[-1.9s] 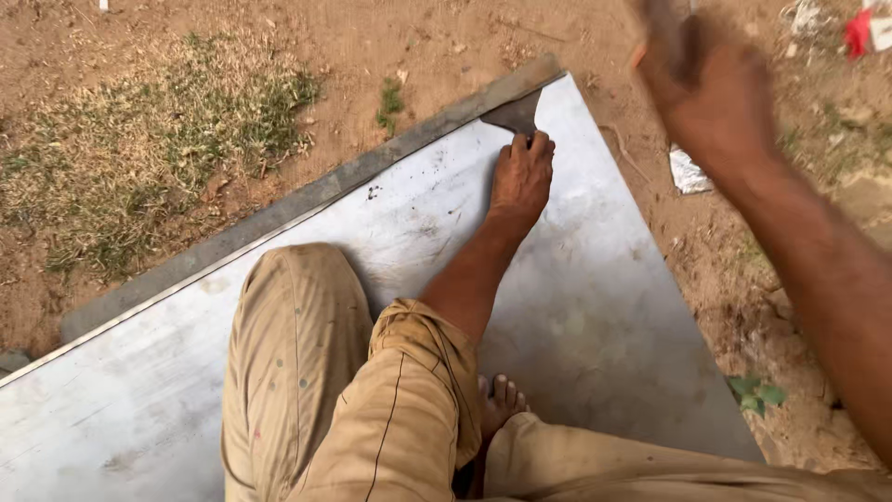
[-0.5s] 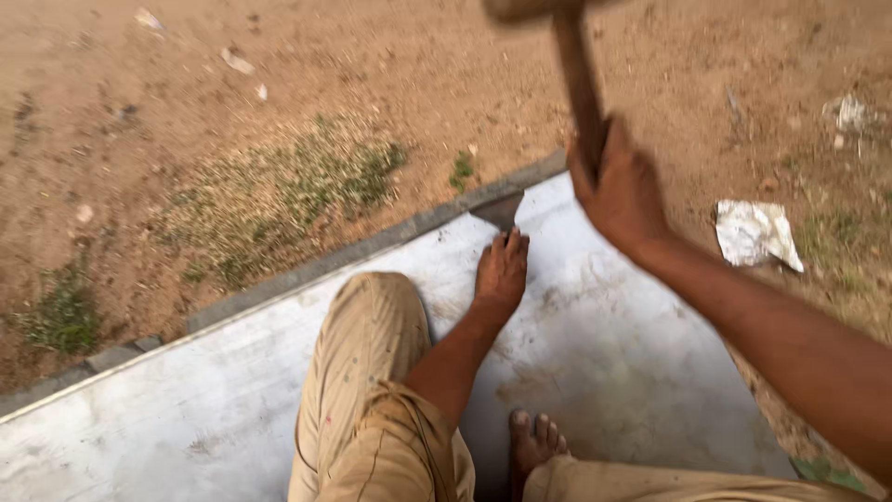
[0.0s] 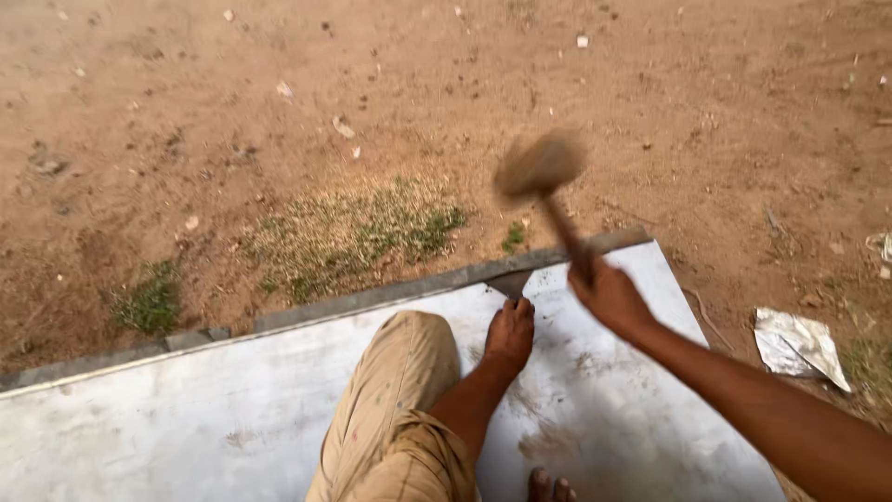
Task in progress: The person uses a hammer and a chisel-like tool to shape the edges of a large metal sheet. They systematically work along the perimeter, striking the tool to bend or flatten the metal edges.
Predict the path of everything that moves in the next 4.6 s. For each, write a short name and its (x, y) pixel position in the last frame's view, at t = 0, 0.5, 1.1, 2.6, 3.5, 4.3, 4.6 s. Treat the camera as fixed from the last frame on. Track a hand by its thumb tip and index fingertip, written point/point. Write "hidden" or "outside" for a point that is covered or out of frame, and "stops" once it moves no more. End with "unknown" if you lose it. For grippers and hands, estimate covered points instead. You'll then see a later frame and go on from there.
wooden mallet: (549, 195) (510, 272) (479, 244) (504, 268) (558, 241) (602, 231) (616, 237)
wide flat metal chisel: (511, 286) (497, 295) (448, 306) (493, 293) (521, 288) (566, 276) (585, 272)
left hand: (521, 325)/(526, 314) (509, 331)/(512, 307) (459, 346)/(462, 322) (514, 306)/(492, 307) (541, 300)/(520, 301) (589, 294)/(565, 292) (610, 287)/(585, 286)
right hand: (574, 263)/(589, 264) (545, 306)/(560, 306) (502, 309)/(518, 314) (535, 313)/(553, 311) (573, 296)/(596, 298) (616, 295)/(639, 300) (631, 297)/(656, 297)

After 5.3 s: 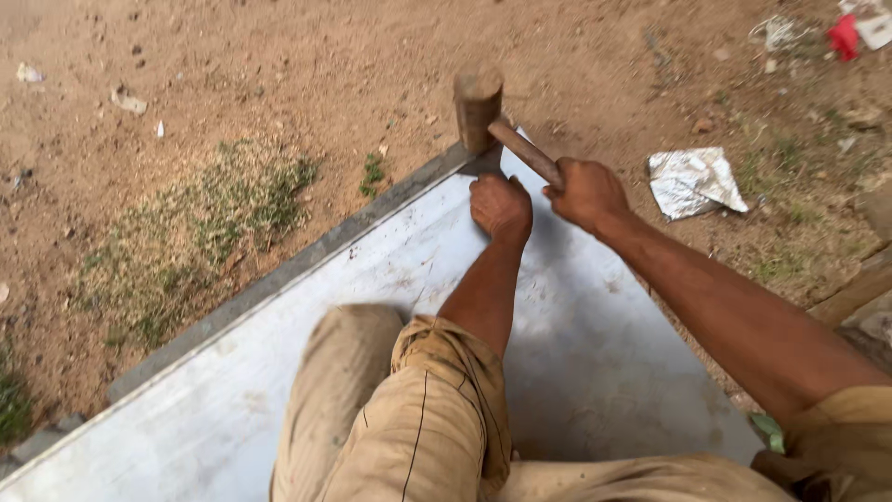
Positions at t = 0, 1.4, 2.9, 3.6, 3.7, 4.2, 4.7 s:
wooden mallet: (496, 127) (496, 135) outside outside outside outside outside
wide flat metal chisel: (484, 166) (447, 224) (383, 283) (392, 357) stops
left hand: (517, 173)/(491, 181) (474, 245)/(444, 247) (369, 264)/(371, 254) (426, 479)/(448, 442) outside/(450, 486) outside/(439, 489) outside/(445, 487)
right hand: (532, 181)/(555, 169) (526, 201)/(547, 195) outside outside outside outside outside

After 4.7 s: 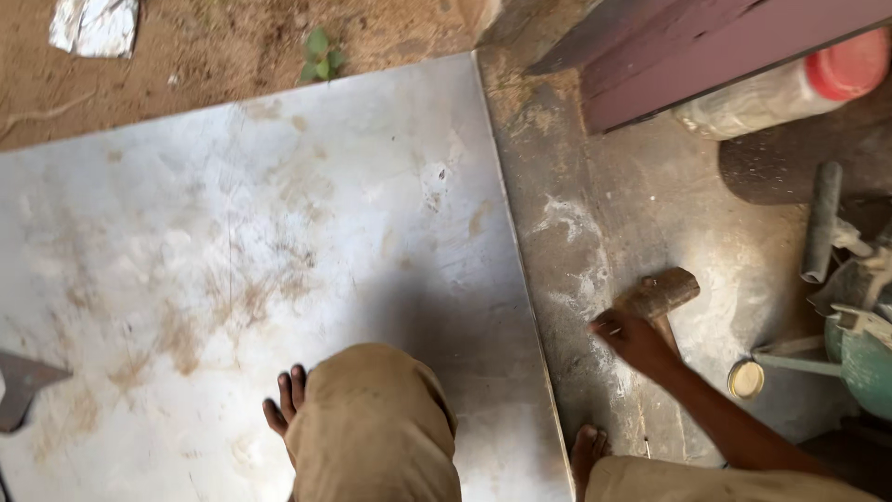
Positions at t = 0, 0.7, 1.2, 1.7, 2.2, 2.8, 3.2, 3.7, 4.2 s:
wide flat metal chisel: (22, 386) (22, 386) (22, 386) (22, 386) (22, 386) (22, 386) (22, 386) (22, 386) outside
large metal sheet: (272, 328) (303, 362) (277, 364) (260, 368) (263, 390) (290, 393) (274, 390) (202, 293) (202, 293)
left hand: (335, 389)/(311, 362) (313, 398)/(272, 372) (313, 219)/(258, 129) (450, 273)/(433, 297) (449, 311)/(439, 318) (458, 341)/(444, 344) (457, 362)/(442, 351) (242, 334)/(210, 352) outside
right hand: (596, 332)/(597, 330) (490, 399)/(504, 398) (445, 379)/(458, 384) (502, 292)/(516, 291) (521, 281)/(526, 275) (528, 283)/(533, 276) (521, 286)/(527, 276) (519, 270)/(522, 254) (519, 274)/(543, 252)

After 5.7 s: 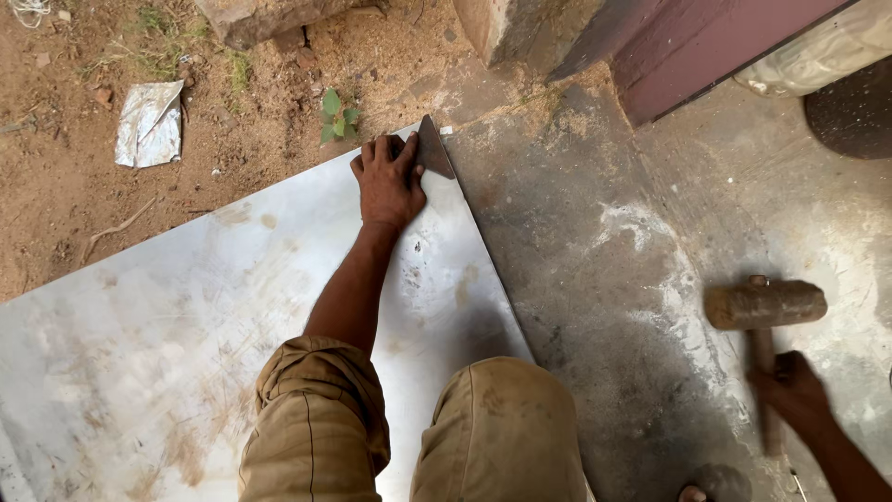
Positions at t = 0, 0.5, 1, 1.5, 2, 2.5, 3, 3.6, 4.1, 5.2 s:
wooden mallet: (762, 328) (613, 155) (498, 133) (479, 131) (475, 117) (536, 93) (487, 88) (512, 92) (460, 118) (502, 175)
right hand: (733, 364)/(764, 359) (565, 191)/(577, 194) (486, 193)/(502, 188) (481, 174)/(502, 163) (477, 160)/(499, 143) (492, 158)/(509, 133) (471, 158)/(482, 143) (486, 168)/(501, 150) (480, 179)/(500, 152) (503, 243)/(512, 245)

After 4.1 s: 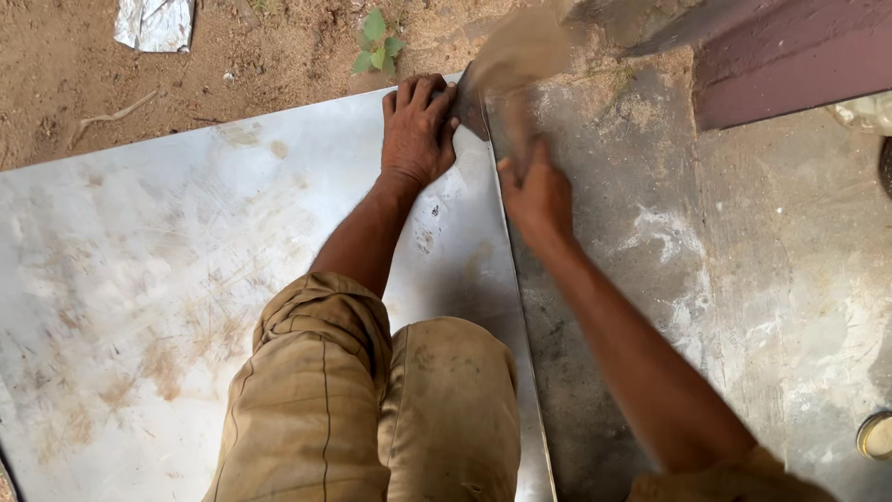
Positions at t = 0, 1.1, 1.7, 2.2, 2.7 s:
wooden mallet: (516, 84) (552, 156) (522, 117) (671, 126) (770, 264)
right hand: (516, 153)/(545, 127) (525, 229)/(533, 231) (524, 183)/(548, 175) (592, 209)/(602, 214) (602, 295)/(597, 307)

